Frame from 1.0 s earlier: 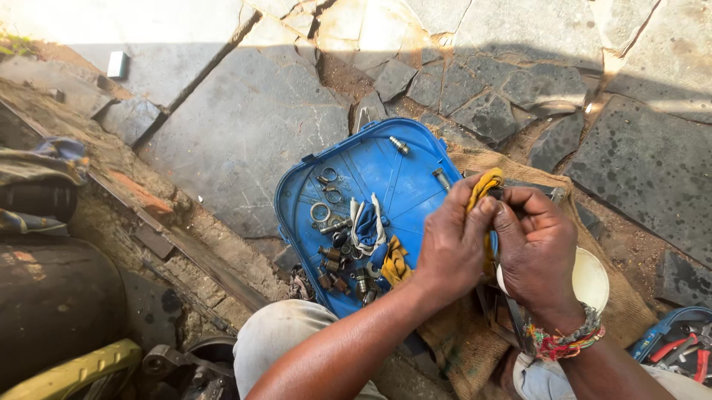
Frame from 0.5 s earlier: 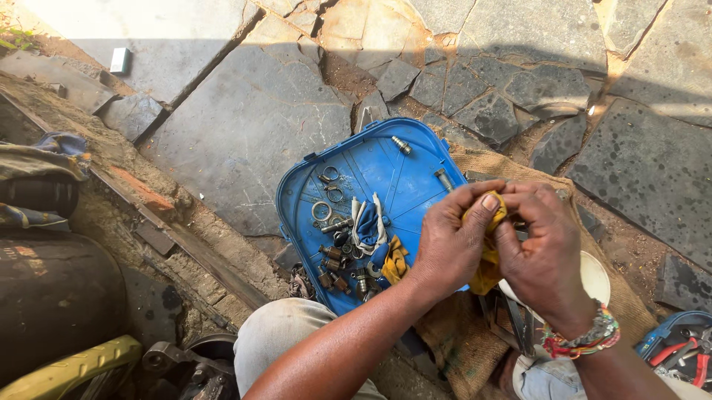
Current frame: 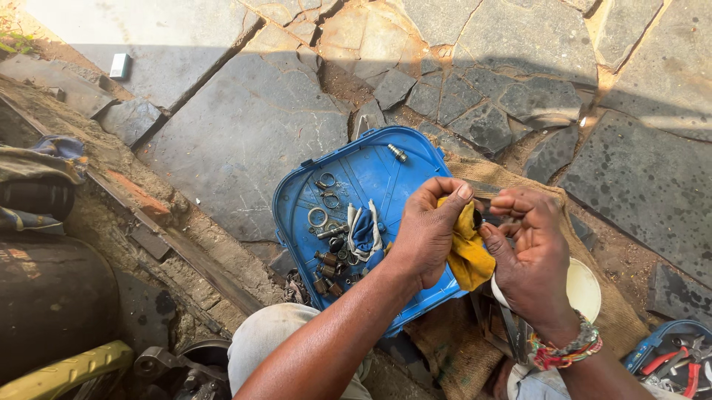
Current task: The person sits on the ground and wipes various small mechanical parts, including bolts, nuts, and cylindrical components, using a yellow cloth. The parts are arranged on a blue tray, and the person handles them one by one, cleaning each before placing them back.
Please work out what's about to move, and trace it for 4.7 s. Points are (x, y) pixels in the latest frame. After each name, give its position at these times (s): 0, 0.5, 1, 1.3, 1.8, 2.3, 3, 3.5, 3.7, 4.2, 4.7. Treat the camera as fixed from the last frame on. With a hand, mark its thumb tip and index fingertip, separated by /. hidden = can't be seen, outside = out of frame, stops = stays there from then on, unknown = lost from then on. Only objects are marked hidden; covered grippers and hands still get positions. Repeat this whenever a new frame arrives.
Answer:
yellow wiping cloth: (467, 247) (462, 223) (481, 219) (482, 227) (471, 244) (477, 222) (486, 226) (481, 240) (473, 240) (485, 226) (488, 245)
small dark metal ring bushing: (477, 219) (480, 214) (487, 218) (491, 220) (499, 224) (504, 224) (510, 216) (506, 214) (490, 217) (497, 217) (504, 217)
left hand: (466, 187)/(467, 190) (469, 189)/(451, 190) (487, 199)/(480, 200) (493, 219)/(490, 207) (490, 223)/(478, 211) (496, 226)/(486, 214) (502, 228)/(497, 210) (490, 221)/(487, 218) (482, 219)/(477, 216) (494, 220)/(494, 214) (498, 221)/(490, 212)
right hand: (480, 232)/(488, 209) (479, 234)/(482, 207) (491, 225)/(489, 198) (502, 229)/(498, 197) (501, 237)/(501, 209) (505, 236)/(506, 211) (518, 223)/(509, 206) (512, 229)/(505, 203) (499, 230)/(494, 206) (506, 213)/(493, 210) (507, 229)/(504, 204)

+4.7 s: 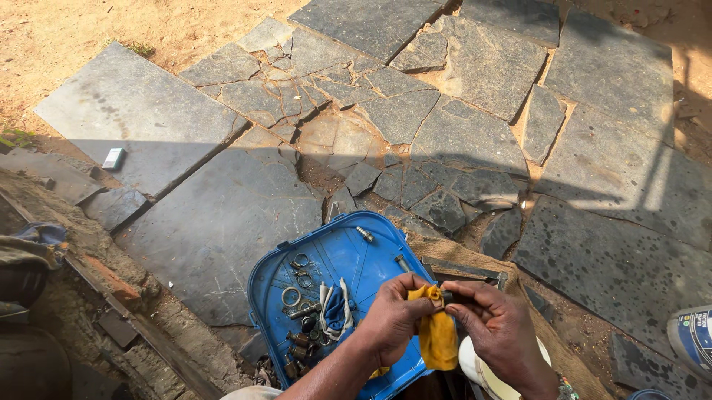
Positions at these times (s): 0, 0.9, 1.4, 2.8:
yellow wiping cloth: (435, 324) (431, 300) (419, 279) (286, 218)
small dark metal ring bushing: (447, 298) (452, 292) (463, 279) (431, 278)
left hand: (441, 301)/(434, 293) (437, 304)/(431, 298) (426, 275)/(422, 268) (278, 206)/(263, 191)
right hand: (451, 309)/(446, 287) (456, 301)/(444, 293) (465, 292)/(460, 267) (433, 276)/(426, 271)

